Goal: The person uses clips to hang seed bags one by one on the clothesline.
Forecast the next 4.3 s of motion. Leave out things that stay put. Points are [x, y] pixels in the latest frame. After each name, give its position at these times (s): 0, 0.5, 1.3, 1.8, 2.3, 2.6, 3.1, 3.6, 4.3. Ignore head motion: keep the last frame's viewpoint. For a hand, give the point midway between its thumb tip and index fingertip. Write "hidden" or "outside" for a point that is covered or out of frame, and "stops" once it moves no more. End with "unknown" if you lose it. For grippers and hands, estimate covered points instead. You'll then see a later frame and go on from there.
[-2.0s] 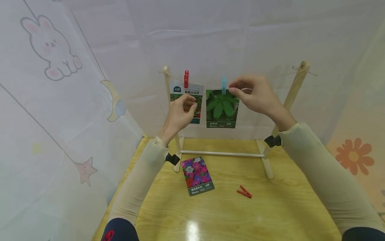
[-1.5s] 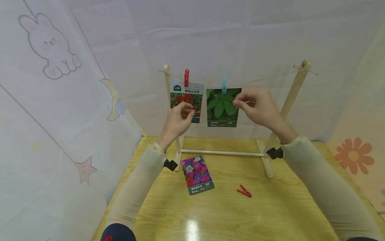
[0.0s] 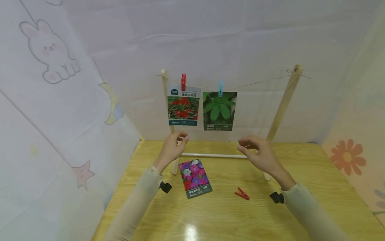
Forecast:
red plastic clothespin: [242, 194] [242, 194] [242, 194] [242, 194] [242, 192] [242, 192] [242, 191] [243, 190] [244, 183]
left hand: [192, 137] [191, 142] [192, 152] [192, 159] [193, 164] [191, 167] [190, 169] [191, 171] [190, 168]
right hand: [243, 146] [245, 156] [243, 172] [242, 182] [240, 190] [241, 195] [241, 195] [241, 194] [243, 188]

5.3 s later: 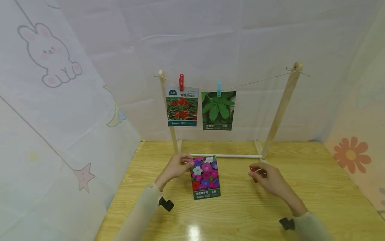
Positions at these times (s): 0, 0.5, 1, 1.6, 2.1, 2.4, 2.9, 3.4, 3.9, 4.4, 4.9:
seed packet with pink and purple flowers: [205, 177] [212, 171] [219, 165] [232, 161] [237, 154] [241, 149] [245, 137] [252, 128] [257, 120] [260, 112] [262, 108]
red plastic clothespin: [254, 174] [258, 166] [264, 158] [269, 149] [275, 135] [275, 126] [273, 111] [272, 100] [272, 89] [273, 81] [272, 73]
left hand: [198, 163] [204, 159] [211, 154] [223, 147] [229, 141] [233, 135] [236, 123] [243, 112] [249, 103] [252, 95] [254, 90]
right hand: [254, 171] [260, 163] [266, 157] [272, 148] [277, 133] [278, 123] [276, 106] [276, 94] [278, 82] [279, 72] [278, 63]

